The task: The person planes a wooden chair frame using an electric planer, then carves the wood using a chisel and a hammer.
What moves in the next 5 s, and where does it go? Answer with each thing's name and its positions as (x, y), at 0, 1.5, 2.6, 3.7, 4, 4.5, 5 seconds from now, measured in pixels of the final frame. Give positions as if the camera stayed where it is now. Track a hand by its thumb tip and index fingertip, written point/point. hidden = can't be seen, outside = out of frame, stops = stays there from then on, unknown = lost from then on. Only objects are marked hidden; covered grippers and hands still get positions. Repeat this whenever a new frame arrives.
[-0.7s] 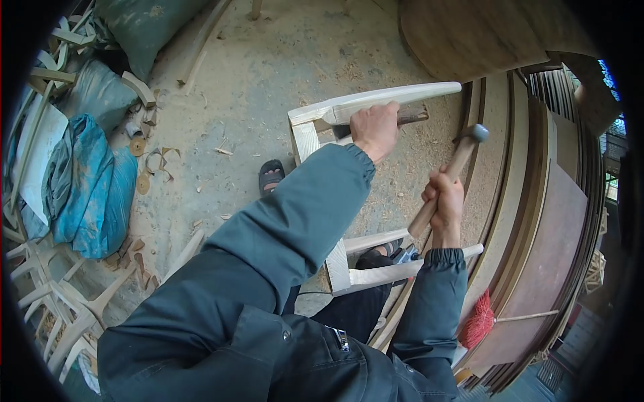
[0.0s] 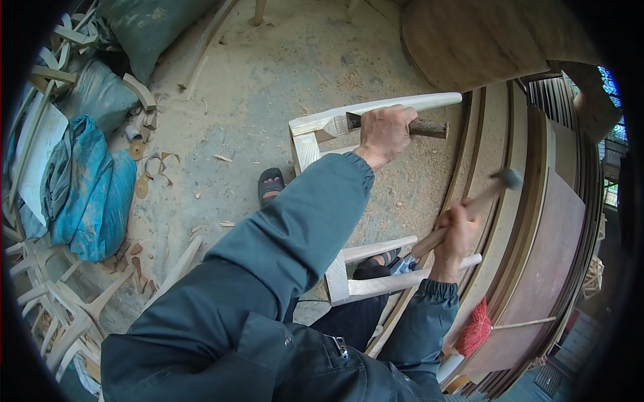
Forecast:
hammer with wooden handle: (467, 213) (437, 178) (436, 176) (443, 202) (457, 193) (459, 183) (417, 187)
chisel with dark wooden handle: (397, 126) (389, 122) (385, 118) (387, 130) (388, 130) (385, 124) (382, 119)
left hand: (415, 129)/(410, 123) (398, 116)/(401, 119) (394, 118)/(398, 114) (407, 134)/(402, 128) (407, 133)/(402, 128) (401, 124)/(397, 121) (383, 117)/(387, 114)
right hand: (453, 202)/(462, 204) (423, 185)/(428, 182) (420, 182)/(427, 178) (419, 197)/(430, 198) (434, 186)/(440, 187) (439, 187)/(447, 187) (403, 195)/(409, 189)

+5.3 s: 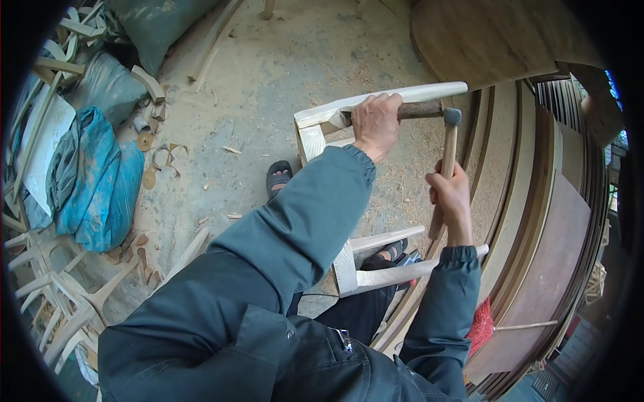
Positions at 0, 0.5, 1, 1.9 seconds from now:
hammer with wooden handle: (446, 169) (448, 210) (461, 344) (326, 344)
chisel with dark wooden handle: (392, 113) (401, 143) (443, 333) hidden
left hand: (392, 110)/(395, 109) (404, 145)/(403, 137) (423, 329)/(442, 308) (357, 247)/(329, 206)
right hand: (429, 176)/(437, 171) (428, 211)/(435, 212) (456, 336)/(462, 323) (320, 339)/(323, 334)

